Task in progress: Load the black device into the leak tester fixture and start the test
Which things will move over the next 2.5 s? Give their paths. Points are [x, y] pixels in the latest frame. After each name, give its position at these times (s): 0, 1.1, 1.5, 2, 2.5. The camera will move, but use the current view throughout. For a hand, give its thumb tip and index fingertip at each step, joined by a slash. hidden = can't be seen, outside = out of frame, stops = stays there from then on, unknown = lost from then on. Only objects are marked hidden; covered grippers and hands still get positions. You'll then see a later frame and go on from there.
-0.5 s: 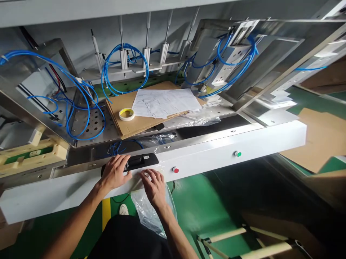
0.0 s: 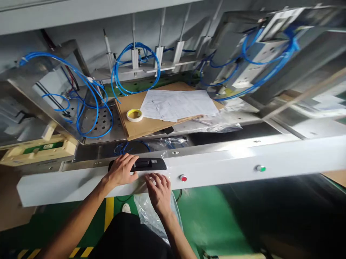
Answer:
clear plastic wrap: [154, 169] [154, 169] [147, 172] [146, 169] [144, 168]
left hand: [133, 169]/[139, 158] [119, 172]/[121, 173] [116, 167]/[120, 163] [132, 171]/[134, 159] [131, 170]/[135, 165]
right hand: [149, 181]/[143, 175] [147, 174]/[145, 169] [150, 162]/[148, 162] [152, 160]/[148, 158] [142, 169]/[136, 163]

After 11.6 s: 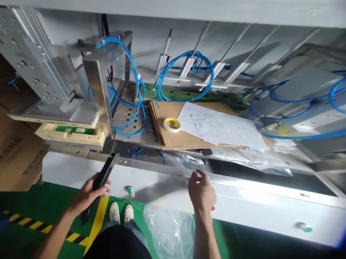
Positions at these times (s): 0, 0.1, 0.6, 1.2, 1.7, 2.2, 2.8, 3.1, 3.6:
long black device: [101, 183] [102, 187] [107, 200] [84, 195] [55, 150] [72, 121] [71, 122] [70, 123] [69, 125]
clear plastic wrap: [188, 171] [188, 169] [178, 183] [170, 176] stops
left hand: [107, 185]/[108, 181] [109, 187]/[109, 182] [113, 198]/[114, 190] [92, 189]/[100, 188] [37, 134]/[57, 138] [56, 126]/[57, 117] [61, 130]/[59, 121] [59, 131]/[58, 122] [56, 140]/[47, 127]
right hand: [194, 171]/[196, 170] [193, 171]/[200, 168] [156, 181]/[167, 164] [143, 179]/[151, 161] [77, 155]/[83, 141] [88, 125]/[96, 125] [85, 130]/[92, 123] [84, 132]/[91, 123] [81, 145]/[86, 135]

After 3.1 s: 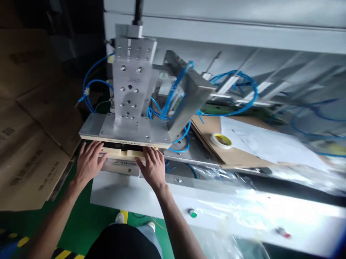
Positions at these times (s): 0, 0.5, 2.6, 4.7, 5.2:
left hand: [106, 154]/[104, 143] [102, 165]/[97, 151] unknown
right hand: [136, 156]/[142, 145] [137, 173]/[143, 162] unknown

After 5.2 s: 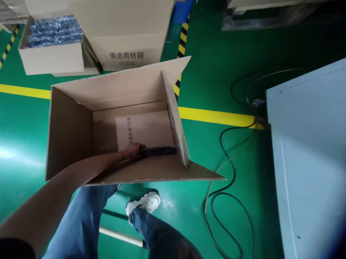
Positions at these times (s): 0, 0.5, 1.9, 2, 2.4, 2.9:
long black device: [143, 152] [123, 161] outside outside outside outside
clear plastic wrap: [143, 153] [125, 162] outside outside outside outside

